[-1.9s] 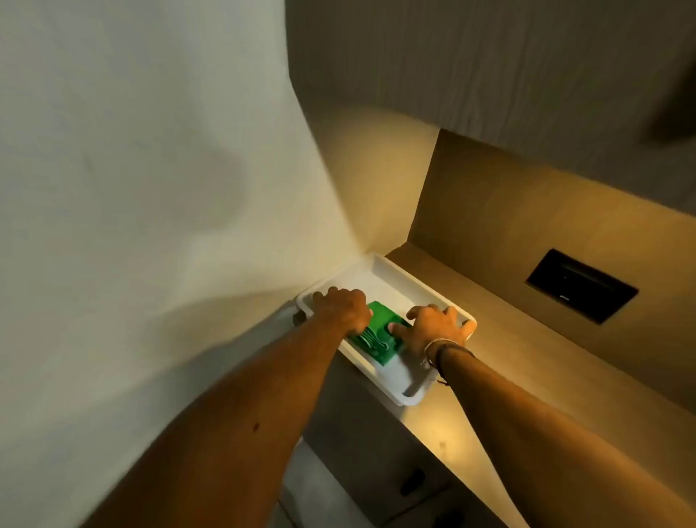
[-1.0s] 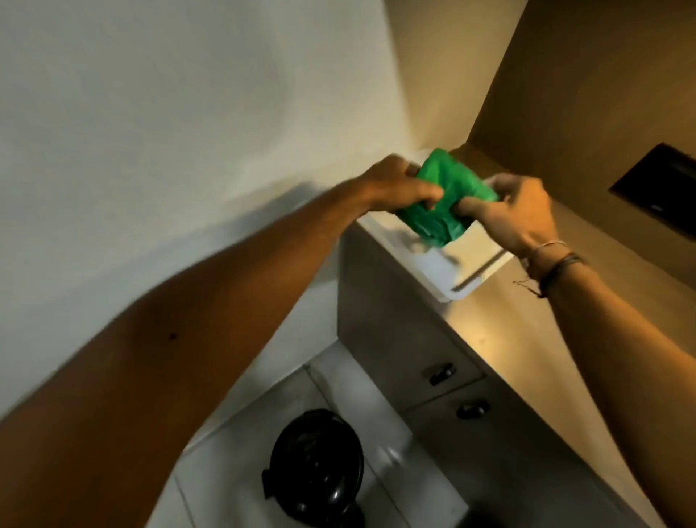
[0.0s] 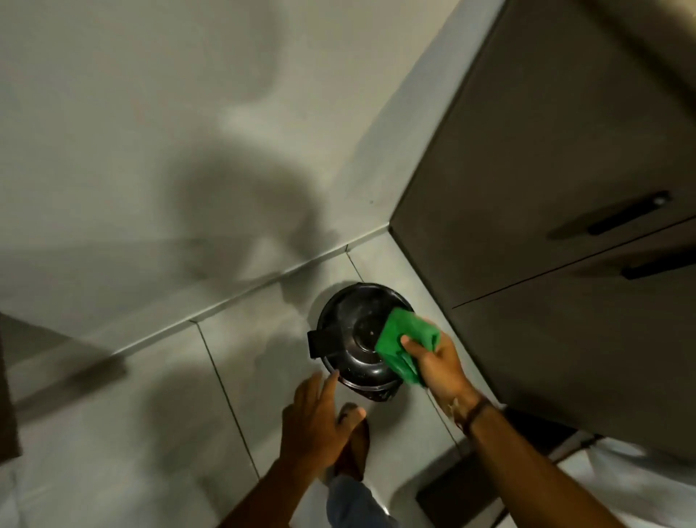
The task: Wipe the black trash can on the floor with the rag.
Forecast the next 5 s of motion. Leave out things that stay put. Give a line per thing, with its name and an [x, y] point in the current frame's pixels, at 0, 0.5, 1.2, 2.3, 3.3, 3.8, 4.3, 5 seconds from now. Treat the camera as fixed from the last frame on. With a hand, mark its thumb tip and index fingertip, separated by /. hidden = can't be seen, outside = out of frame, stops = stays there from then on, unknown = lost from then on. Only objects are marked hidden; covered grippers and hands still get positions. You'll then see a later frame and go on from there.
folded green rag: [405, 342] [329, 324] [346, 308] [386, 393] [355, 371] [381, 305] [378, 292] [401, 404]
left hand: [363, 406]/[335, 368] [369, 397]/[347, 375] [363, 390]/[352, 357] [362, 389]/[351, 356] [347, 381]/[328, 335] [355, 390]/[329, 334] stops
right hand: [400, 346]/[403, 324] [325, 345]/[312, 315] [331, 316]/[338, 294] [401, 377]/[391, 379] [340, 380]/[347, 352] [371, 302]/[376, 295] [370, 286]/[378, 292] [399, 381]/[401, 391]

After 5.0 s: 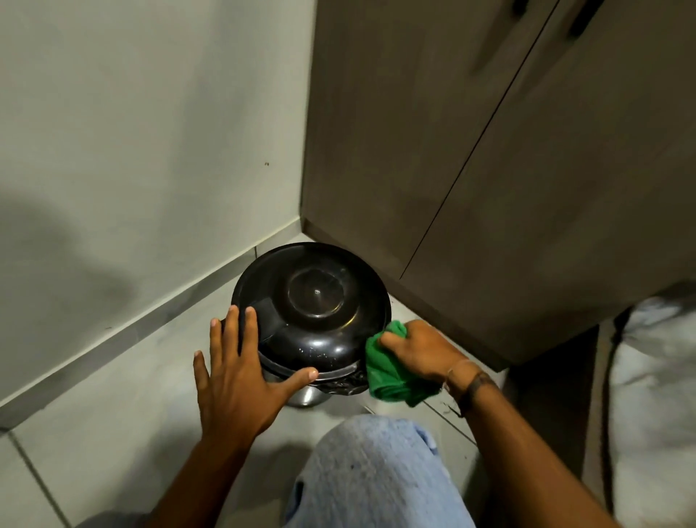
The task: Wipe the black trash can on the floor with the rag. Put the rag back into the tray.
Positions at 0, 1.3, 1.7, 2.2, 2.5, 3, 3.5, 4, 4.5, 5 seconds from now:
folded green rag: [395, 367] [368, 314] [292, 279] [299, 260] [315, 306] [328, 314] [331, 267] [317, 343] [376, 74] hidden
left hand: [315, 370]/[245, 306] [325, 376]/[255, 305] [327, 358]/[255, 305] [330, 360]/[257, 306] [328, 360]/[256, 305] [327, 364]/[255, 303] [331, 364]/[257, 303] [311, 370]/[260, 309] [336, 340]/[323, 350] unknown
right hand: [378, 336]/[387, 354] [355, 322]/[360, 288] [268, 298]/[272, 264] [289, 272]/[287, 242] [296, 327]/[294, 291] [313, 337]/[309, 299] [324, 266]/[328, 242] [293, 368]/[290, 318] unknown

